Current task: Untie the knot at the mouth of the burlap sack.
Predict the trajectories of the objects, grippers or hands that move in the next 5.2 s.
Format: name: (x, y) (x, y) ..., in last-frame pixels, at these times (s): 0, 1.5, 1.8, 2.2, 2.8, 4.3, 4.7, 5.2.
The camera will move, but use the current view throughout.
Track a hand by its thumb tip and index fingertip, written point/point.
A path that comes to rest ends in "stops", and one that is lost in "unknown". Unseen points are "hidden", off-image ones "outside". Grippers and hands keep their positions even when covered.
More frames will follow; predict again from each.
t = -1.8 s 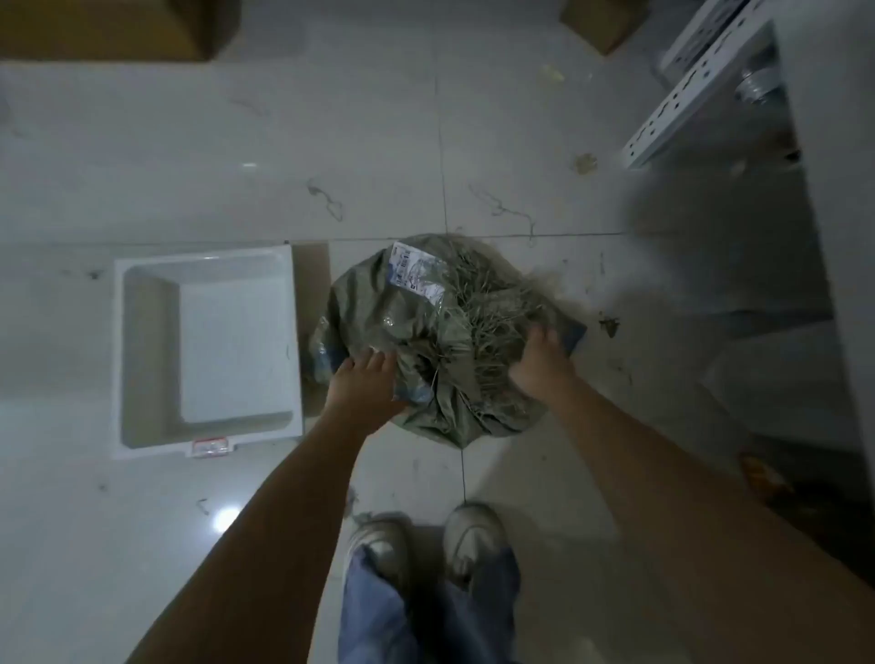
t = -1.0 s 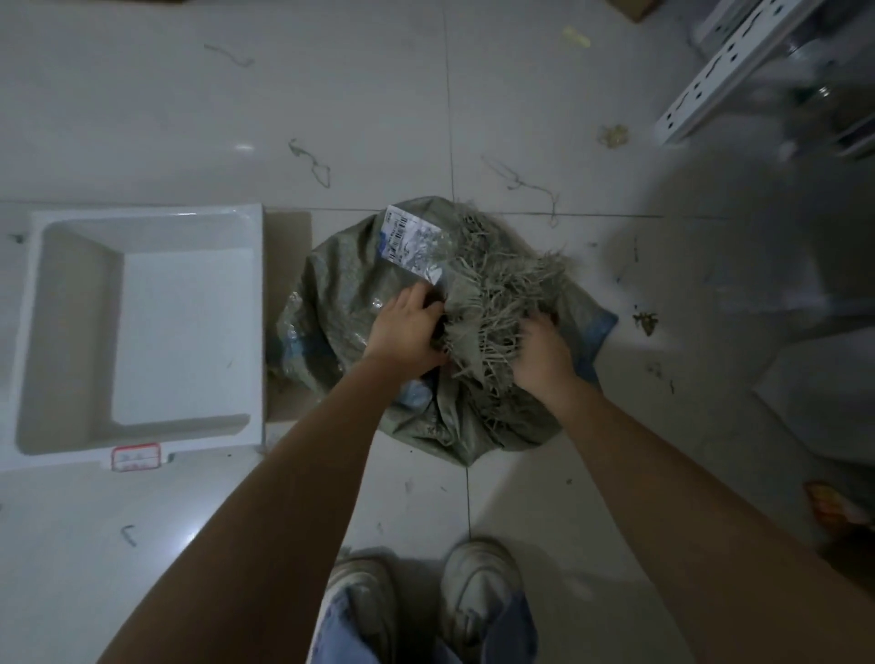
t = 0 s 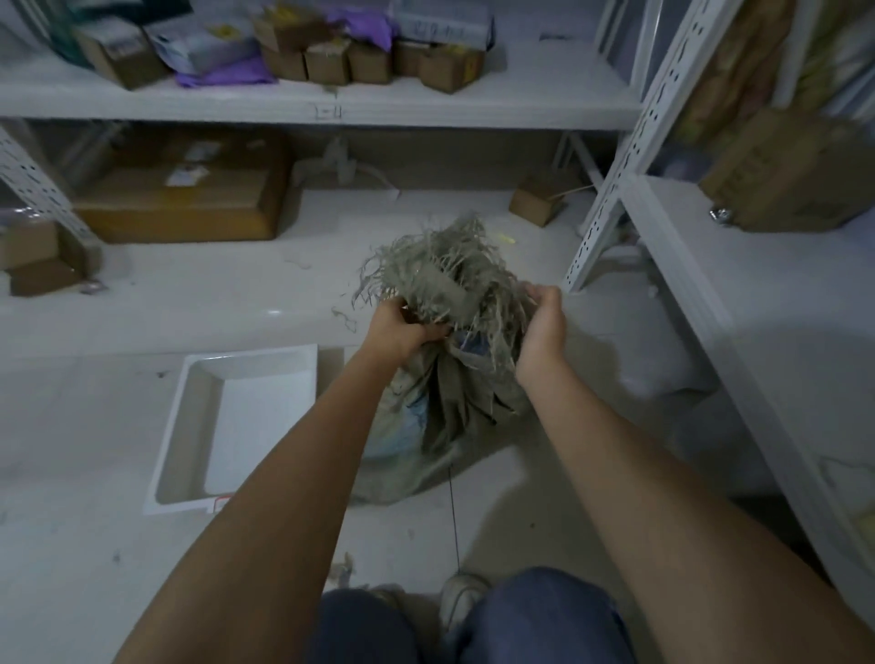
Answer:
gray-green woven sack: (437, 383) (445, 404) (441, 402) (428, 393) (439, 372) (442, 390) (438, 379) (426, 384)
thin white tie cord: hidden (470, 301) (474, 294) (466, 294) (451, 271) (466, 272) (463, 277) (464, 284)
left hand: (452, 327)/(425, 304) (430, 304)/(424, 268) (447, 280)/(450, 276) (445, 270)/(444, 267) (419, 247)/(390, 282) (464, 283)/(463, 268) (457, 277)/(461, 274) (451, 276)/(455, 275)
right hand: (527, 284)/(503, 286) (453, 304)/(463, 297) (454, 301)/(457, 284) (435, 310)/(448, 271) (440, 319)/(452, 277) (468, 277)/(464, 266) (464, 280)/(461, 274) (460, 284)/(463, 279)

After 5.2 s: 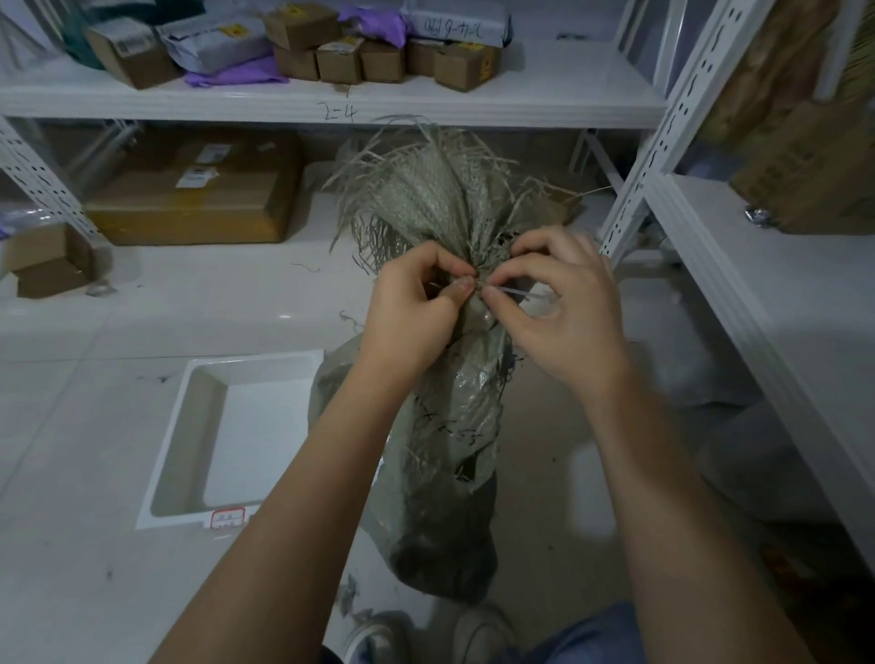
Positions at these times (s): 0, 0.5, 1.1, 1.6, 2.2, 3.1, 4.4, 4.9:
gray-green woven sack: (440, 397) (477, 407) (470, 408) (471, 408) (476, 400) (480, 398) (480, 397) (469, 375)
thin white tie cord: (484, 285) (489, 282) (485, 285) (486, 287) (492, 281) (493, 287) (494, 285) (481, 262)
left hand: (469, 276)/(475, 274) (490, 285)/(486, 280) (472, 282)/(477, 281) (484, 286)/(482, 287) (493, 282)/(486, 279) (492, 281)/(487, 284) (485, 277)/(477, 286) (476, 260)/(470, 262)
right hand: (480, 285)/(483, 279) (491, 281)/(486, 272) (490, 285)/(490, 279) (485, 292)/(486, 280) (498, 284)/(495, 272) (495, 290)/(496, 279) (497, 285)/(497, 277) (488, 266)/(488, 259)

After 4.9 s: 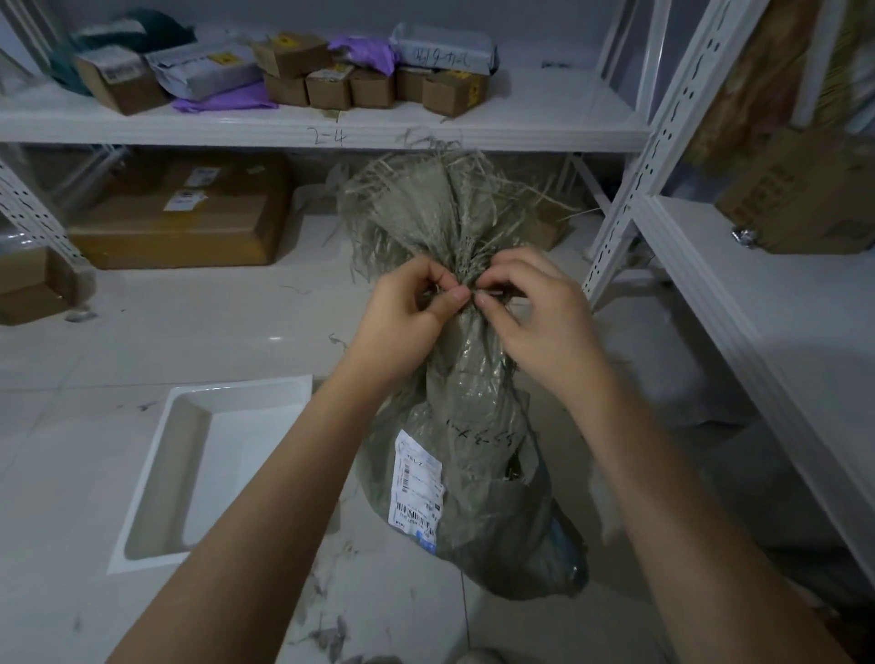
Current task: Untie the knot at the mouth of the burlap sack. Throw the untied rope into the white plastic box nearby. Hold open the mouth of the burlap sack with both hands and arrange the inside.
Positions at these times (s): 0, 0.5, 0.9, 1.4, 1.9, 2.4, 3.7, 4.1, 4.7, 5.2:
gray-green woven sack: (462, 404) (447, 497) (434, 512) (436, 507) (425, 526) (415, 517) (423, 472) (423, 472) (425, 508) (426, 506)
thin white tie cord: (472, 290) (446, 428) (445, 464) (432, 433) (403, 499) (398, 411) hidden hidden hidden hidden
left hand: (467, 288)/(461, 291) (438, 429)/(435, 434) (435, 464)/(432, 467) (422, 431)/(421, 436) (387, 475)/(389, 481) (391, 413)/(392, 425) (234, 506)/(231, 516) (214, 520)/(215, 517) (393, 420)/(385, 427) (445, 415)/(433, 437)
right hand: (479, 294)/(479, 287) (453, 428)/(452, 428) (454, 472)/(455, 469) (427, 459)/(438, 418) (440, 513)/(452, 488) (411, 477)/(419, 441) (254, 495)/(256, 495) (263, 519)/(270, 506) (475, 386)/(492, 388) (456, 429)/(452, 443)

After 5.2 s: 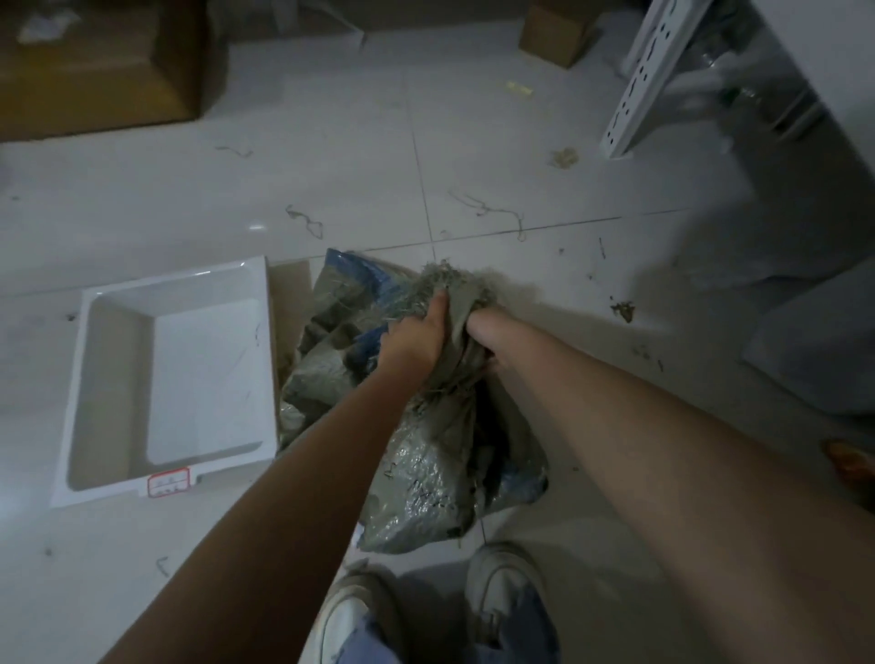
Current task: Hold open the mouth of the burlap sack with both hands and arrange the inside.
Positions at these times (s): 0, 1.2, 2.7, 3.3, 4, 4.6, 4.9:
gray-green woven sack: (424, 404) (435, 350) (419, 309) (369, 309) (482, 321) (463, 410) (470, 401)
left hand: (438, 290)/(425, 321) (353, 257)/(361, 247) (247, 236)/(254, 197) unknown
right hand: (454, 308)/(450, 326) (531, 308)/(529, 290) (528, 51)/(599, 82) (636, 5)/outside (869, 37)/(832, 54) (430, 211)/(525, 72) (538, 254)/(546, 277)

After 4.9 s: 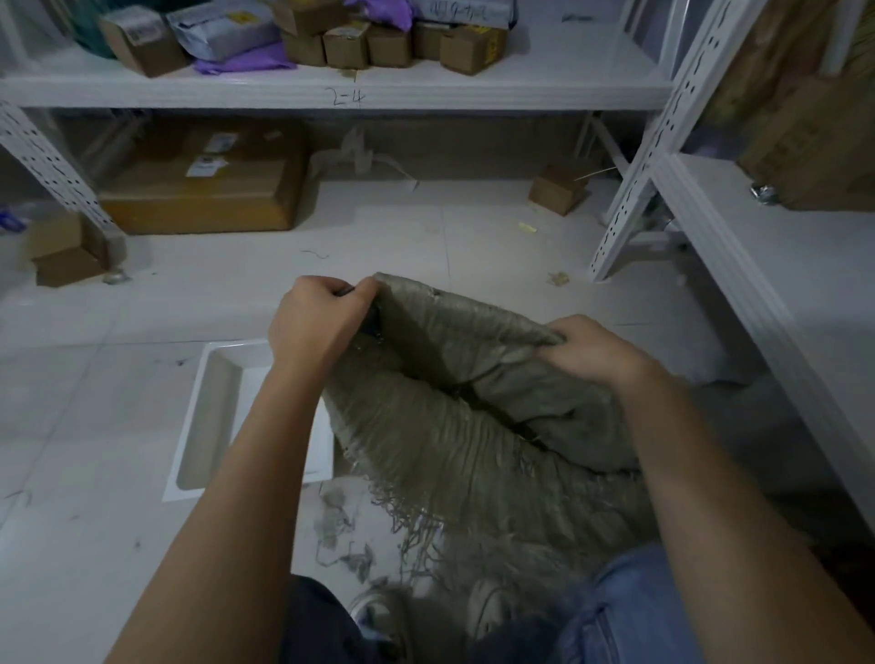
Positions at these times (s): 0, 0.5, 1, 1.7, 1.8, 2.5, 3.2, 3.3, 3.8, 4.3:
gray-green woven sack: (485, 424) (461, 437) (494, 435) (473, 441) (474, 440) (468, 487) (455, 466) (453, 463) (451, 444) (459, 411)
left hand: (370, 273)/(362, 310) (334, 350)/(330, 363) (467, 383)/(459, 354) (377, 369)/(384, 366) (381, 371)/(388, 372) (519, 458)/(504, 378) (453, 365)/(448, 379) (453, 366)/(454, 381) (463, 351)/(470, 370) (355, 352)/(365, 354)
right hand: (525, 348)/(530, 361) (527, 341)/(513, 364) (536, 329)/(538, 344) (559, 398)/(549, 395) (562, 388)/(549, 389) (519, 400)/(513, 420) (479, 418)/(542, 392) (490, 422)/(536, 391) (502, 421)/(542, 394) (572, 382)/(550, 377)

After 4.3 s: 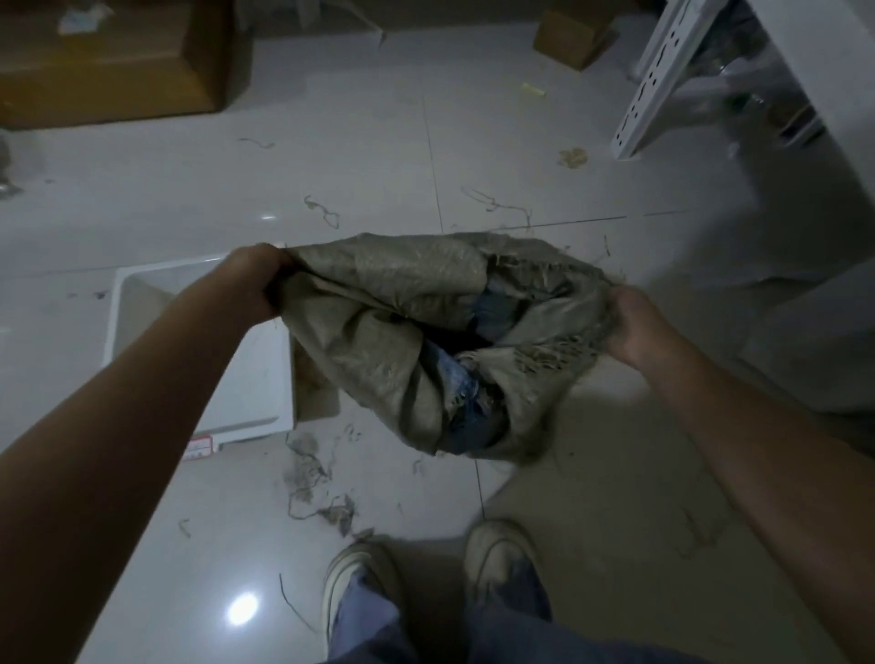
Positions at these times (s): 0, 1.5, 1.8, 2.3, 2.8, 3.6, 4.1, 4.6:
gray-green woven sack: (444, 340) (463, 391) (456, 419) (475, 410) (467, 422) (445, 406) (463, 379) (453, 384)
left hand: (295, 268)/(309, 270) (367, 286)/(374, 296) (390, 339)/(374, 351) (485, 473)/(460, 402) (376, 499)/(393, 469) (375, 511)/(394, 460) (346, 457)/(376, 435) (427, 402)/(446, 363)
right hand: (598, 292)/(568, 287) (558, 342)/(538, 340) (546, 361)/(527, 365) (493, 421)/(459, 384) (535, 485)/(514, 421) (529, 453)/(493, 419) (523, 458)/(520, 413) (503, 424)/(463, 359)

